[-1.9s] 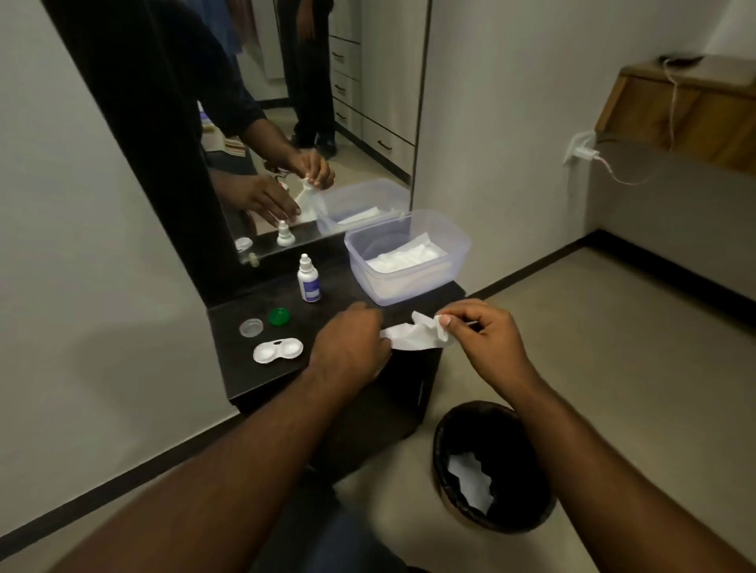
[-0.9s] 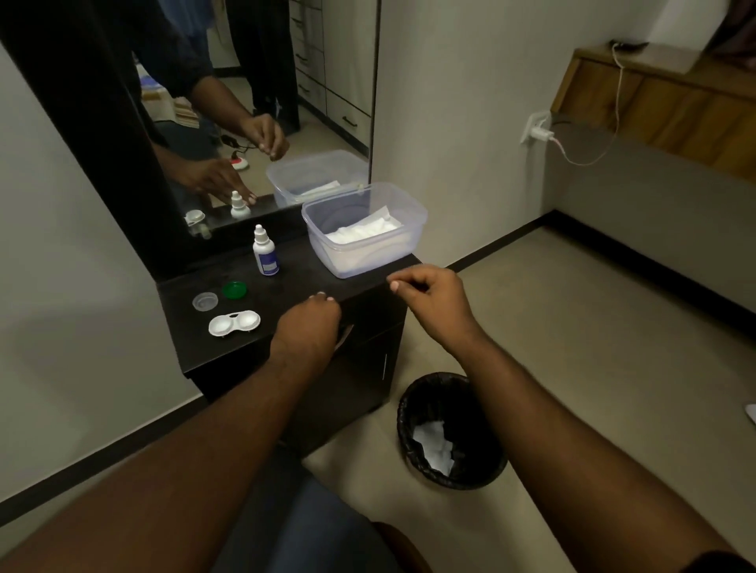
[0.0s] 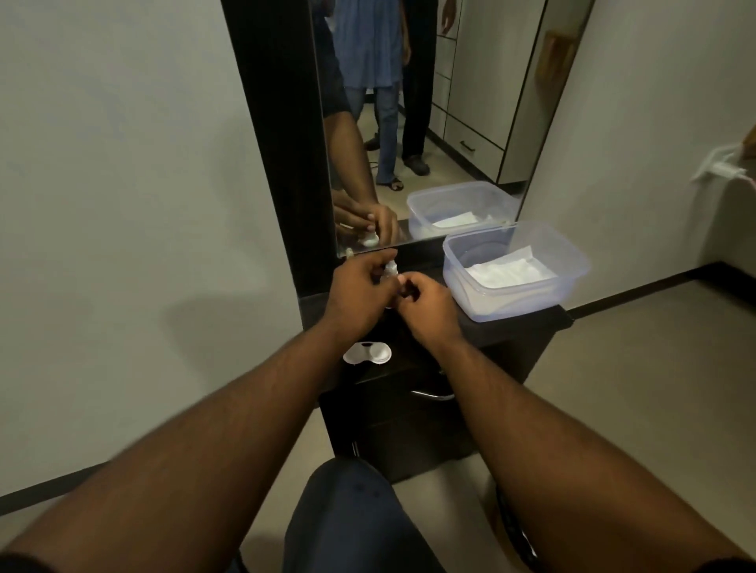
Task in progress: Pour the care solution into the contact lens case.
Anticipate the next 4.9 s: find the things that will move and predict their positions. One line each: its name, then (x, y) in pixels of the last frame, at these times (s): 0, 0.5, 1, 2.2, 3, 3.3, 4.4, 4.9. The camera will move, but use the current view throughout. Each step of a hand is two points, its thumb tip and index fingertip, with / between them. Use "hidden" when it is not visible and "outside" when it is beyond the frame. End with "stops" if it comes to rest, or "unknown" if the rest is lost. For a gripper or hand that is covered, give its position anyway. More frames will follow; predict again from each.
white solution bottle with blue label: (392, 284) (395, 288) (395, 288) (400, 280) (397, 288) (379, 306) (370, 313) (380, 298)
small white bottle cap: (391, 267) (392, 268) (395, 269) hidden (341, 304) stops
left hand: (399, 275)/(392, 247) (394, 269)/(393, 253) (390, 256)/(377, 231) (351, 299)/(337, 278) (361, 364)/(346, 344) stops
right hand: (390, 296)/(392, 283) (383, 295)/(386, 288) (384, 297)/(386, 282) (389, 286)/(399, 266) (378, 293)/(384, 276) (368, 306)/(371, 302) (357, 317)/(364, 311) (374, 293)/(372, 298)

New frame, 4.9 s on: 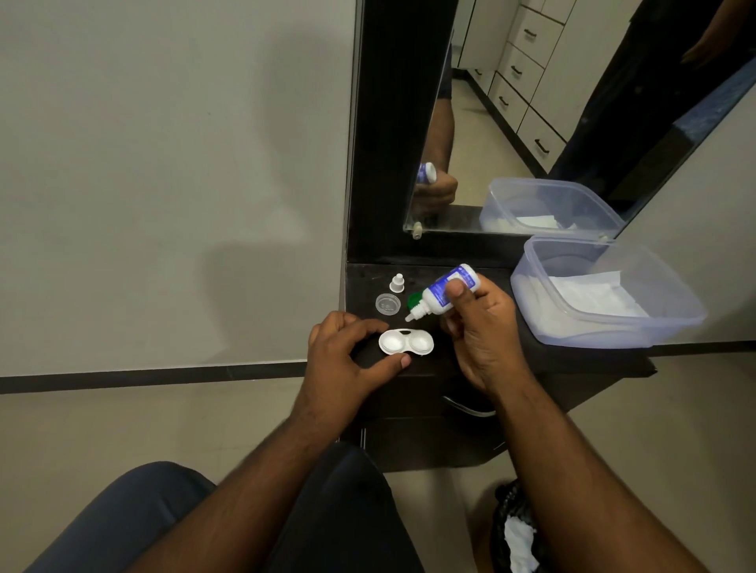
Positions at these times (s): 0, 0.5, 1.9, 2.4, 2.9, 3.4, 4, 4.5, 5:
white solution bottle with blue label: (448, 289) (430, 300) (434, 299) (430, 302) (446, 288) (464, 292) (453, 296) (465, 292) (461, 294)
right hand: (447, 283)/(440, 287) (424, 291)/(421, 292) (429, 289)/(425, 291) (420, 293)/(422, 293) (442, 273)/(439, 284) (454, 276)/(457, 282) (444, 283)/(445, 286) (458, 278)/(459, 278) (452, 279)/(454, 285)

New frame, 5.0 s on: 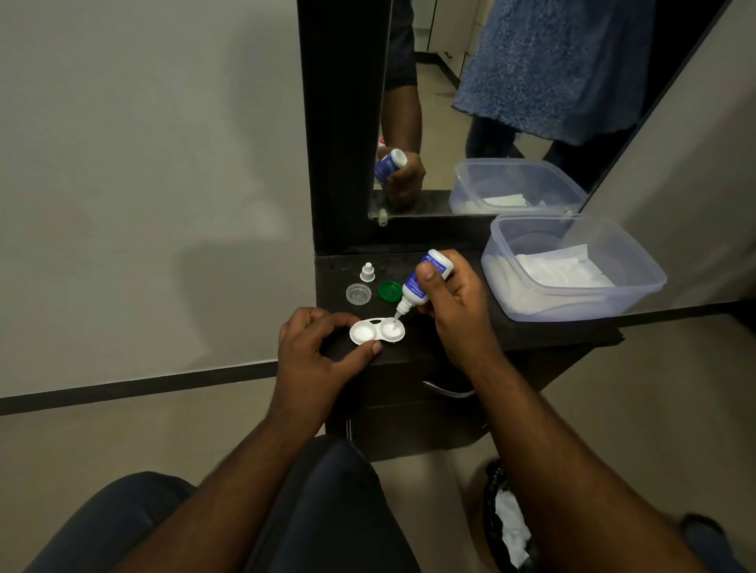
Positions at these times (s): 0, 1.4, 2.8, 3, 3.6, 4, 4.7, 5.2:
small white bottle cap: (367, 272) (367, 272) (367, 252) (366, 228) (405, 241) (414, 237) (409, 239) (414, 242)
left hand: (378, 345)/(363, 319) (376, 345)/(362, 320) (381, 254)/(378, 248) (378, 229)/(370, 215) (397, 242)/(397, 197) (411, 231)/(411, 230) (428, 242)/(410, 228) (401, 227)/(403, 209)
right hand: (416, 264)/(419, 269) (420, 262)/(420, 268) (411, 283)/(428, 249) (409, 285)/(425, 252) stops

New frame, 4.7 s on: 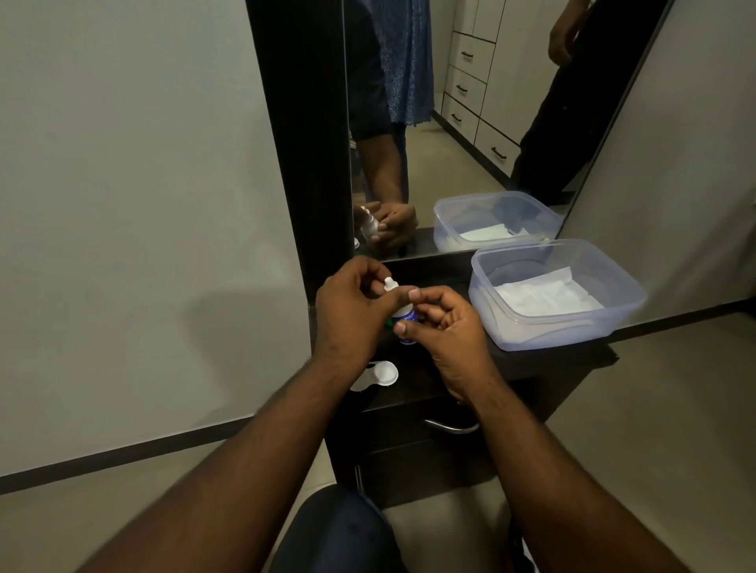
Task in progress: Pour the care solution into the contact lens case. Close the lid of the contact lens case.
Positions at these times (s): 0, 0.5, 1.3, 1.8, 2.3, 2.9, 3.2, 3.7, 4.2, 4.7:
white solution bottle with blue label: (405, 320) (404, 314) (409, 315) (407, 313) (432, 302) (428, 308) stops
small white bottle cap: (391, 286) (396, 288) (396, 284) (403, 283) (436, 279) (433, 285) stops
clear round lens case lid: (352, 341) (352, 341) (352, 341) (352, 341) (352, 341) (342, 333) (336, 328) (355, 375) stops
left hand: (410, 287)/(391, 276) (382, 276)/(383, 259) (410, 288)/(399, 285) (411, 288)/(404, 279) (371, 324)/(350, 308) (364, 338)/(342, 319) (350, 337)/(351, 306) (365, 391)/(356, 371) (369, 392)/(357, 372) (373, 391)/(347, 388)
right hand: (397, 329)/(406, 299) (395, 326)/(407, 299) (402, 321)/(408, 296) (397, 327)/(400, 297) (422, 307)/(436, 285) (395, 364)/(399, 343) (380, 397)/(372, 347) (380, 390)/(371, 360) (383, 390)/(376, 363) (383, 390)/(379, 367)

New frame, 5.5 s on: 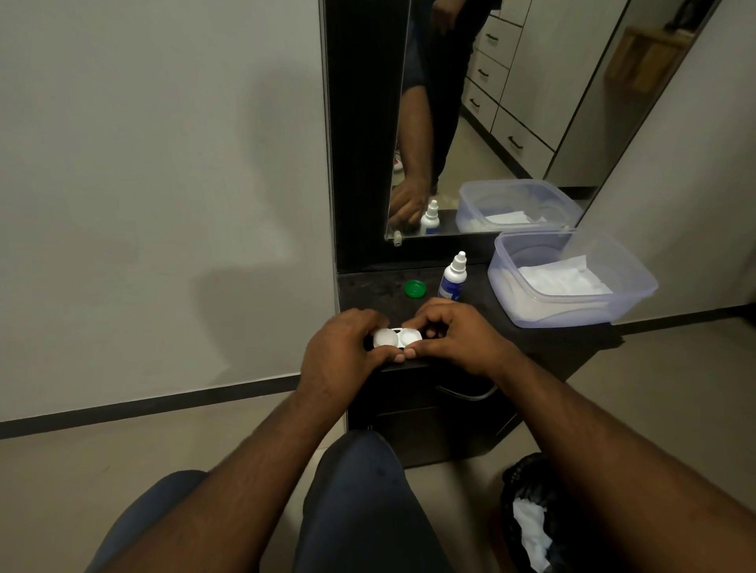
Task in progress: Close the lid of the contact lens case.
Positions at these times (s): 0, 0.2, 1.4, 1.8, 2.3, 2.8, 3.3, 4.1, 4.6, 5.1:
green round lens case lid: (415, 287) (415, 287) (415, 287) (415, 287) (412, 288) (445, 341) (413, 329) (410, 335) stops
right hand: (406, 354)/(403, 332) (407, 354)/(403, 333) (407, 352)/(404, 332) (407, 352)/(404, 332) (426, 300)/(413, 287) (445, 353)/(449, 346) (421, 346)/(418, 328) (422, 350)/(403, 326) (406, 352)/(410, 335) (407, 355)/(405, 331)

